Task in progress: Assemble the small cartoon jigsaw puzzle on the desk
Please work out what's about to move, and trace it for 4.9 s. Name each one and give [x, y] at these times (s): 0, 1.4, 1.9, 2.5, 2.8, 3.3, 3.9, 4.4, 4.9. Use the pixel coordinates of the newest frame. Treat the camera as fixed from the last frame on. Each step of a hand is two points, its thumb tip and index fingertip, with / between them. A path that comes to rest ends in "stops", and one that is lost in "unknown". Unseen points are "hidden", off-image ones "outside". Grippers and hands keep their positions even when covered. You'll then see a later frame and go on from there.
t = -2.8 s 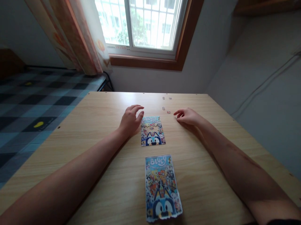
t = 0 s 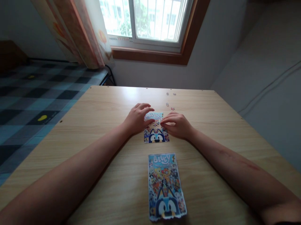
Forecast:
small jigsaw piece: [160, 124] [155, 123] [155, 124] [154, 125] [154, 125] hidden hidden hidden hidden
right hand: [162, 125]/[160, 126] [157, 126]/[155, 128] [157, 127]/[155, 130] [157, 128]/[154, 129] [158, 128]/[154, 129] [166, 115]/[164, 119] [173, 110]/[169, 113] [173, 108]/[170, 112] [176, 106]/[172, 110]

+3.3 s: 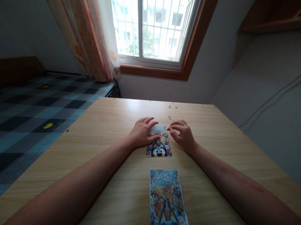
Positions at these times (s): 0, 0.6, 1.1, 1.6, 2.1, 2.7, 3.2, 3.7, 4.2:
small jigsaw piece: [175, 122] [175, 122] [175, 122] [175, 122] [175, 122] [175, 122] [176, 122] [182, 130] [184, 135]
left hand: [160, 138]/[158, 124] [161, 140]/[159, 124] [155, 127]/[155, 120] [155, 131]/[156, 122] [140, 115]/[137, 121] [136, 116]/[130, 122] [138, 116]/[132, 121] [140, 117]/[134, 122] [143, 118]/[136, 123]
right hand: [170, 129]/[167, 132] [176, 124]/[172, 127] [177, 122]/[173, 125] [179, 121]/[175, 123] [185, 121]/[181, 116] [181, 124]/[176, 118] [178, 125]/[175, 120] [182, 130]/[181, 130] [182, 136]/[184, 136]

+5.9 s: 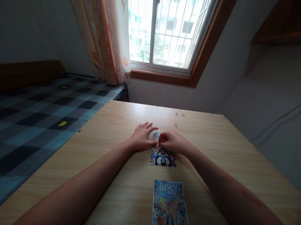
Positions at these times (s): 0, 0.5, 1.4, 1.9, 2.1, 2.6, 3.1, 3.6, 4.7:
small jigsaw piece: [176, 126] [176, 126] [176, 126] [176, 126] [176, 126] [176, 126] [177, 126] [177, 127] [170, 142]
left hand: [156, 143]/[157, 129] [157, 142]/[158, 129] [160, 145]/[158, 130] [155, 130]/[153, 123] [154, 129]/[153, 122] [155, 130]/[154, 122] [156, 131]/[155, 123] [155, 132]/[154, 124] [161, 142]/[163, 142]
right hand: [160, 145]/[159, 146] [159, 142]/[162, 143] [186, 123]/[187, 116] [183, 124]/[183, 117] [184, 124]/[179, 118] [178, 126]/[176, 122] [180, 126]/[179, 126] [179, 127]/[177, 127] [171, 143]/[170, 141]

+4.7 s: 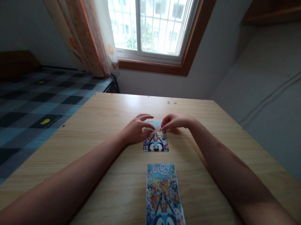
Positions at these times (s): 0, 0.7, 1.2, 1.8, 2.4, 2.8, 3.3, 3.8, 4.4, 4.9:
small jigsaw piece: [175, 103] [175, 103] [175, 103] [175, 103] [175, 103] [174, 104] [176, 106] [174, 109] [171, 128] [171, 131]
left hand: [152, 130]/[155, 130] [153, 134]/[155, 134] [153, 134]/[155, 134] [155, 137]/[159, 132] [154, 134]/[160, 124] [139, 111]/[141, 105] [136, 110]/[138, 103] [138, 113]/[141, 107] [138, 114]/[143, 112] [139, 114]/[143, 113]
right hand: [163, 130]/[162, 129] [160, 133]/[161, 131] [160, 134]/[165, 129] [179, 111]/[180, 107] [174, 108]/[177, 104] [173, 106]/[174, 104] [175, 107]/[176, 108] [174, 108]/[174, 109] [171, 127]/[169, 122] [170, 129]/[166, 124]

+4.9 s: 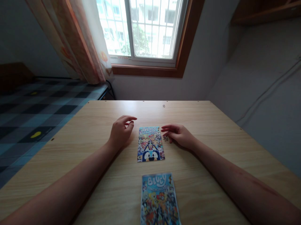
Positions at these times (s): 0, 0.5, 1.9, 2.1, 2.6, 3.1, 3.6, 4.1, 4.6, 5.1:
small jigsaw piece: [166, 138] [165, 140] [156, 141] [152, 142] [153, 141] hidden hidden hidden hidden hidden
left hand: [132, 122]/[137, 120] [133, 122]/[138, 120] [150, 140]/[154, 128] [150, 141]/[154, 128] [150, 141]/[153, 129] [150, 140]/[153, 128] [145, 141]/[155, 144] [144, 140]/[156, 139] [135, 125]/[138, 116] [135, 123]/[137, 115]
right hand: [166, 135]/[161, 129] [167, 140]/[162, 137] [157, 139]/[157, 139] [156, 141]/[154, 141] [157, 140]/[153, 135] [160, 136]/[159, 123] unknown

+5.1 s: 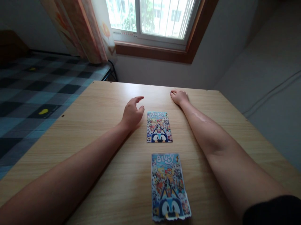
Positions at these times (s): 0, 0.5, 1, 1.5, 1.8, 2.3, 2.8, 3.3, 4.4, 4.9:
small jigsaw piece: [171, 92] [171, 94] [177, 93] [169, 107] [163, 108] [161, 111] [163, 118] [161, 116] [163, 115] [155, 113]
left hand: [142, 106]/[144, 98] [142, 106]/[145, 100] [142, 107]/[146, 103] [148, 110]/[152, 106] [156, 115]/[156, 114] [157, 116]/[159, 113] [160, 120]/[160, 118] [157, 119]/[158, 118] [159, 119]/[162, 115] [153, 117]/[153, 116]
right hand: [171, 93]/[171, 92] [172, 95]/[171, 94] [177, 92]/[178, 92] [168, 109]/[167, 104] [164, 112]/[162, 111] [162, 115]/[160, 109] [162, 115]/[160, 108] [160, 118]/[164, 119] [161, 117]/[160, 106] [165, 115]/[161, 111]

